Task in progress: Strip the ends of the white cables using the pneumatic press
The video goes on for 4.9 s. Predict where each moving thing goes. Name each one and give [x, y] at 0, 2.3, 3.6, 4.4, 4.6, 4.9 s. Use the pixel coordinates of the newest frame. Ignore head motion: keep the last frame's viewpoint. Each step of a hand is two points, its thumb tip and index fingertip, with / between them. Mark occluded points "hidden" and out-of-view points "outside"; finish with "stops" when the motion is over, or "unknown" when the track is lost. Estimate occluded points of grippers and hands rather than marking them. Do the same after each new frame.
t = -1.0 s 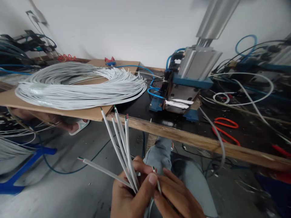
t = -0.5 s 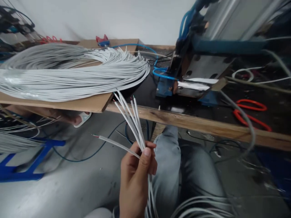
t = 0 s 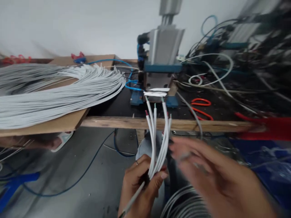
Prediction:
bunch of white cables: [156, 154] [129, 160] [123, 159] [122, 157] [124, 157] [129, 155]
single white cable: hidden [147, 166] [142, 171] [141, 171] [142, 170] [144, 165]
left hand: [169, 167]/[168, 172] [144, 158]/[145, 166] [141, 164]/[137, 170] [139, 167]/[134, 171] [140, 165]/[136, 170] [142, 160]/[140, 161]
right hand: [181, 161]/[176, 148] [148, 162]/[143, 188] [143, 165]/[143, 189] [143, 165]/[141, 191] [147, 163]/[142, 187] [148, 159]/[146, 182]

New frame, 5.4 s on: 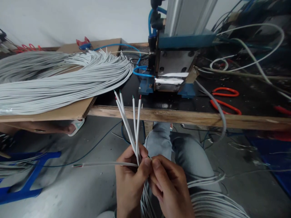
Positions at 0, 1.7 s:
single white cable: [151, 160] [151, 150]
left hand: [148, 155]/[146, 159] [151, 144]/[147, 154]
right hand: [154, 157]/[151, 179] [151, 151]/[143, 150]

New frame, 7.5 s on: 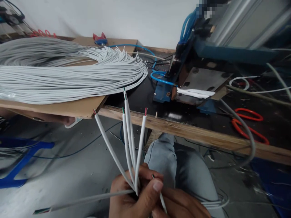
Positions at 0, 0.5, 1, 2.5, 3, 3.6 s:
bunch of white cables: hidden hidden [127, 167] [136, 166] [129, 167] [132, 168]
single white cable: hidden hidden hidden [165, 188] [159, 184] [161, 187]

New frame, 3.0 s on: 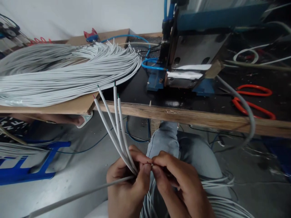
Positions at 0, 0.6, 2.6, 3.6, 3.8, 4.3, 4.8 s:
bunch of white cables: [125, 153] [129, 154] [134, 143] stops
single white cable: [153, 165] [156, 168] [156, 156] [156, 153] [155, 154] stops
left hand: [148, 158]/[149, 165] [152, 163]/[153, 170] [158, 145]/[153, 160] [151, 146]/[149, 149] [150, 146]/[149, 151] [149, 147]/[149, 153] [147, 149]/[150, 154]
right hand: [155, 168]/[151, 173] [160, 168]/[158, 182] unknown

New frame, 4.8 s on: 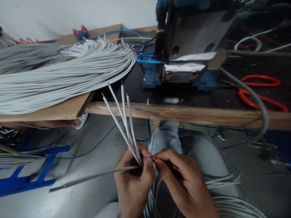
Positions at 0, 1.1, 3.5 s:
bunch of white cables: [133, 145] [135, 147] [135, 152]
single white cable: [154, 159] [156, 157] [163, 179]
left hand: [147, 152]/[150, 159] [150, 151]/[151, 162] [156, 169]/[155, 172]
right hand: [155, 159]/[151, 169] [161, 155]/[156, 172] unknown

